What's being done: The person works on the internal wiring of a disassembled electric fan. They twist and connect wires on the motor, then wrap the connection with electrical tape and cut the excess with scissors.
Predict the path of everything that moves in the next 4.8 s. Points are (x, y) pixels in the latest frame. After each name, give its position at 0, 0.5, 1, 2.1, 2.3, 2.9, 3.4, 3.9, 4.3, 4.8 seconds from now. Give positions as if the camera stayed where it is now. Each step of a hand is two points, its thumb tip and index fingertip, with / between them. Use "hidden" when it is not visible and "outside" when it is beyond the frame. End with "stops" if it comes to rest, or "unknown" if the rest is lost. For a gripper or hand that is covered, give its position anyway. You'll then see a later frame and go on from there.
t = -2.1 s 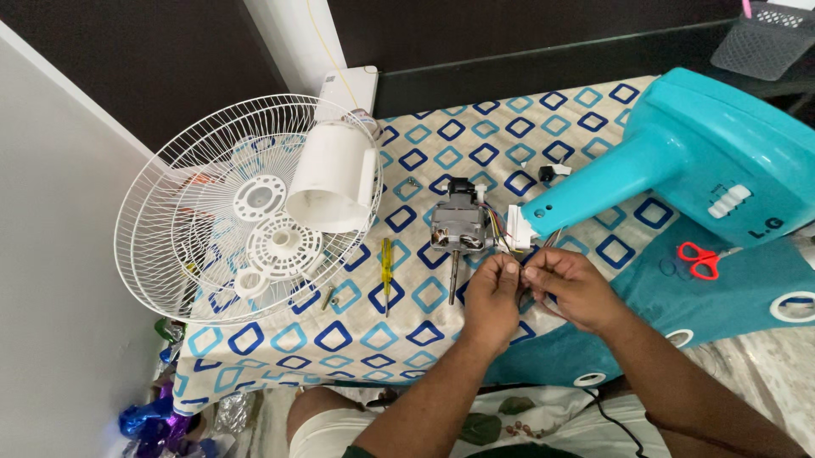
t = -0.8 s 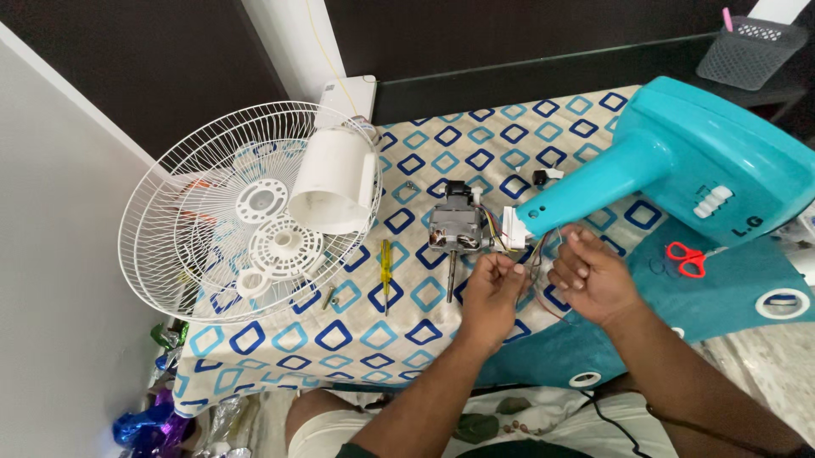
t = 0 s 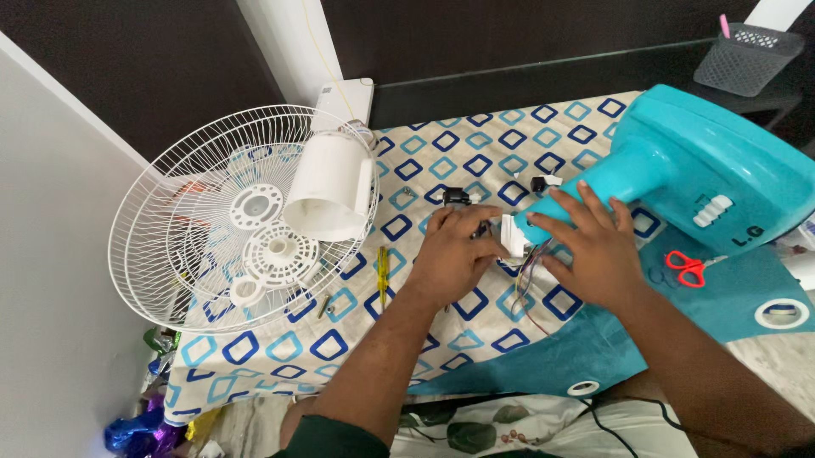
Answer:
gray metal fan motor: (458, 219) (457, 218) (456, 228) (453, 229) (452, 230) (443, 230) (436, 232) stops
white plastic neck joint: (512, 238) (509, 237) (513, 239) (511, 225) (511, 224) (511, 223) (521, 222) (513, 221) (513, 220) (518, 223)
left hand: (495, 262)/(505, 258) (485, 270)/(486, 268) (442, 229)/(414, 211) (481, 252)/(437, 220) (482, 252)/(435, 220) (471, 252)/(425, 218) (465, 254)/(419, 221) (462, 248)/(416, 214) (462, 248)/(415, 216) (465, 251)/(426, 218)
right hand: (544, 261)/(533, 220) (556, 249)/(559, 238) (594, 214)/(595, 213) (566, 196)/(552, 202) (564, 196)/(552, 202) (573, 192)/(553, 201) (590, 190)/(560, 196) (575, 192)/(551, 201) (573, 193)/(554, 203) (561, 199)/(551, 202)

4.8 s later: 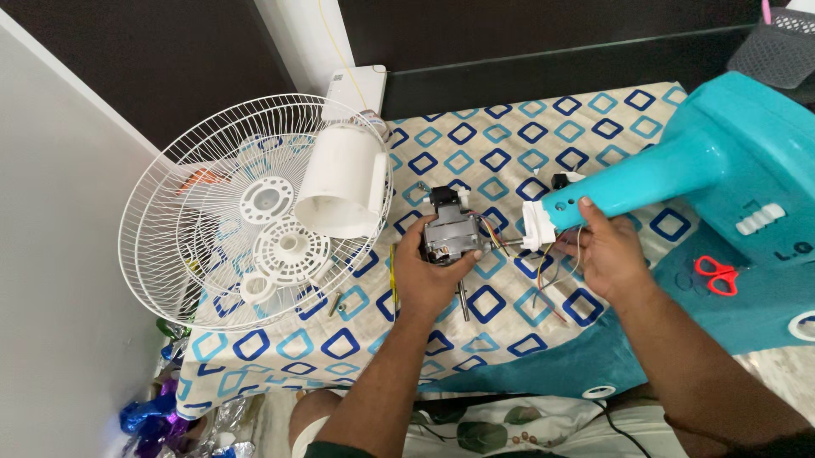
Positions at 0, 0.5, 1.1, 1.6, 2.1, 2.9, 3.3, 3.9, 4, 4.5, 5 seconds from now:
gray metal fan motor: (451, 232) (459, 229) (467, 218) (485, 147) (458, 133) (458, 177) stops
teal fan base with neck: (719, 163) (763, 157) (722, 157) (723, 154) (690, 164) (715, 154) (685, 164) (668, 162) (669, 164) (689, 172) (676, 177)
white plastic neck joint: (537, 225) (582, 208) (540, 238) (543, 242) (501, 269) (522, 240) (508, 248) (501, 248) (497, 249) (462, 243) (427, 220)
bundle of thin colored wires: (546, 272) (583, 256) (557, 277) (563, 280) (527, 308) (543, 284) (528, 291) (521, 285) (520, 286) (528, 294) (528, 294)
left hand: (481, 255)/(441, 219) (478, 251)/(432, 217) (478, 242)/(431, 205) (491, 189)/(437, 155) (477, 166)/(434, 126) (530, 265)/(504, 216) (504, 277)/(496, 209) (507, 278)/(492, 222) (507, 278)/(489, 220) (466, 270)/(444, 219) (448, 248)/(416, 197)
right hand: (585, 201)/(573, 203) (632, 186)/(624, 181) (579, 213)/(589, 201) (583, 218)/(599, 204) (541, 242)/(559, 227) (564, 220)/(568, 213) (559, 255)/(556, 202) (542, 249)/(508, 201) (545, 252)/(509, 200) (560, 253)/(520, 206) (548, 268)/(520, 222)

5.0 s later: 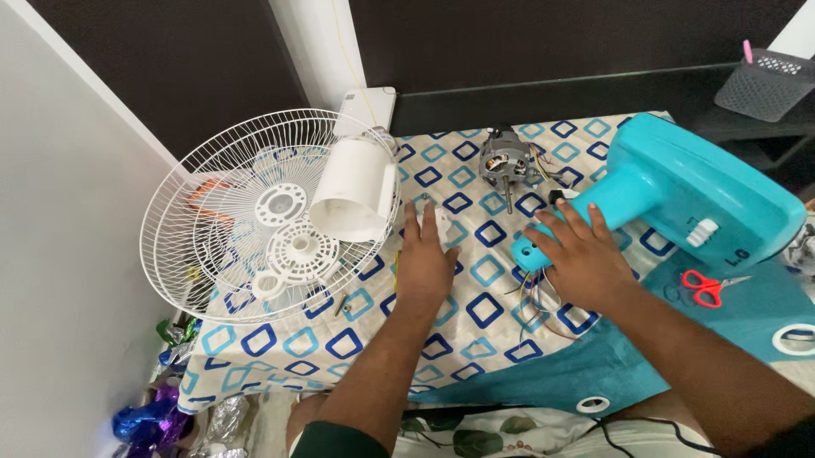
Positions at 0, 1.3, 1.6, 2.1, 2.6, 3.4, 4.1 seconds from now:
teal fan base with neck: (669, 191) (763, 248) stops
white plastic neck joint: (438, 225) (459, 263) stops
bundle of thin colored wires: (531, 298) (538, 305) (548, 302) (538, 301) (531, 295) (546, 306) (547, 317)
left hand: (457, 252)/(428, 203) (546, 352)/(533, 323) (563, 348)/(560, 328) (525, 283)/(527, 280) (527, 285)/(533, 285) (542, 338)/(546, 350) (539, 317)/(525, 299)
right hand: (551, 274)/(525, 229) (543, 298)/(533, 282) (557, 290)/(546, 288) (543, 300)/(526, 301) (531, 356)/(509, 331) (546, 285)/(533, 288) (542, 288)/(533, 296)

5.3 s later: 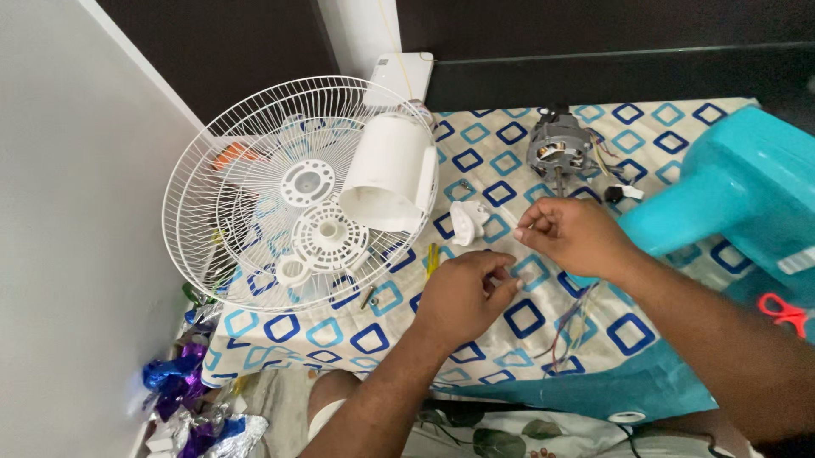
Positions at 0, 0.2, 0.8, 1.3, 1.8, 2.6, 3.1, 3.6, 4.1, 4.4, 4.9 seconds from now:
roll of white tape: (416, 118) (416, 118) (507, 121) (531, 154) (505, 291) (546, 372) outside outside outside outside (538, 434)
left hand: (519, 286)/(512, 264) (537, 327)/(537, 308) (619, 423)/(609, 392) (565, 384)/(563, 356) (499, 325)/(491, 313) (521, 316)/(516, 282) (537, 342)/(533, 311) (523, 328)/(514, 312) (530, 338)/(516, 321) (508, 324)/(510, 306) (490, 307)/(498, 319)
right hand: (520, 237)/(526, 232) (507, 227)/(516, 213) (531, 199)/(512, 133) (531, 177)/(533, 158) (517, 270)/(508, 261) (582, 275)/(546, 265) (542, 340)/(524, 273) (546, 325)/(533, 274) (555, 316)/(549, 271) (552, 327)/(543, 276) (523, 360)/(538, 323)

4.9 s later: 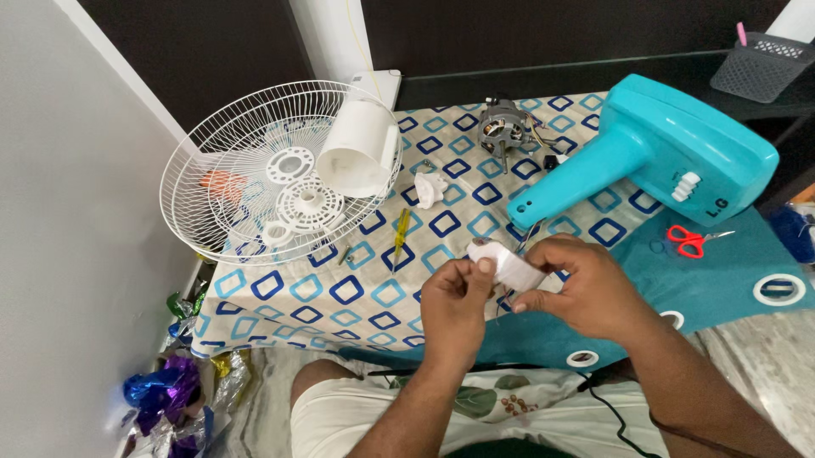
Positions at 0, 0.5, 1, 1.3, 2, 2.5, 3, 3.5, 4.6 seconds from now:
roll of white tape: (509, 266) (502, 258) (497, 249) (496, 252) (494, 255) stops
left hand: (486, 262)/(492, 275) (502, 274)/(516, 268) (509, 277)/(509, 262) (501, 270)/(508, 260) (501, 276)/(506, 267) (493, 263)/(501, 261) (517, 279)/(520, 275) (514, 274)/(515, 276) (500, 270)/(491, 262)
right hand: (515, 311)/(530, 278) (515, 300)/(509, 282) (519, 284)/(506, 263) (523, 284)/(511, 272) (521, 282)/(503, 266) (523, 280)/(520, 245) (528, 275)/(529, 249) (526, 276)/(529, 245) (520, 276)/(527, 248)

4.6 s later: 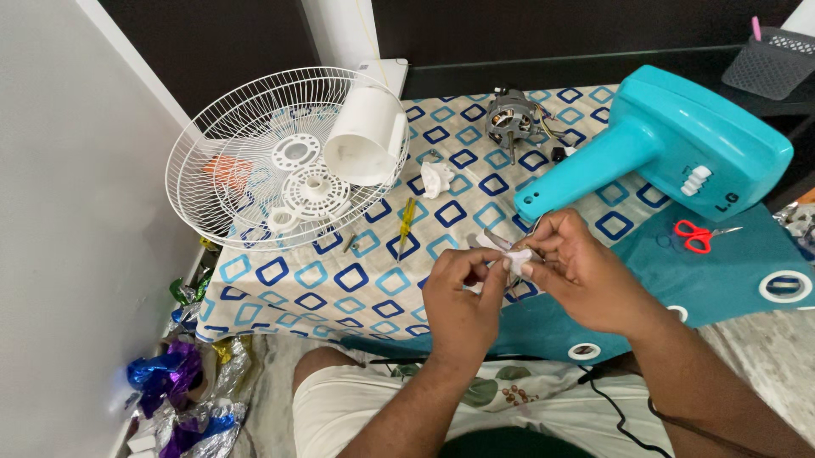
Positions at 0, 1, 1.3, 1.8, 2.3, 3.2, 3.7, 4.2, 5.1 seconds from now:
roll of white tape: (504, 253) (521, 262) (523, 260) (520, 257) (517, 257) (497, 257) (495, 258) (493, 255) (500, 259)
left hand: (506, 264)/(498, 256) (492, 261)/(497, 254) (495, 266)/(494, 254) (500, 269)/(497, 251) (504, 269)/(498, 251) (494, 268)/(487, 252) (495, 267)/(486, 254) (496, 269)/(485, 256) (509, 282)/(492, 253)
right hand: (525, 271)/(534, 243) (512, 259)/(515, 245) (513, 268)/(512, 249) (518, 266)/(516, 249) (518, 266)/(518, 246) (507, 278)/(505, 263) (506, 275)/(507, 270) (509, 272)/(507, 263) (516, 259)/(518, 247)

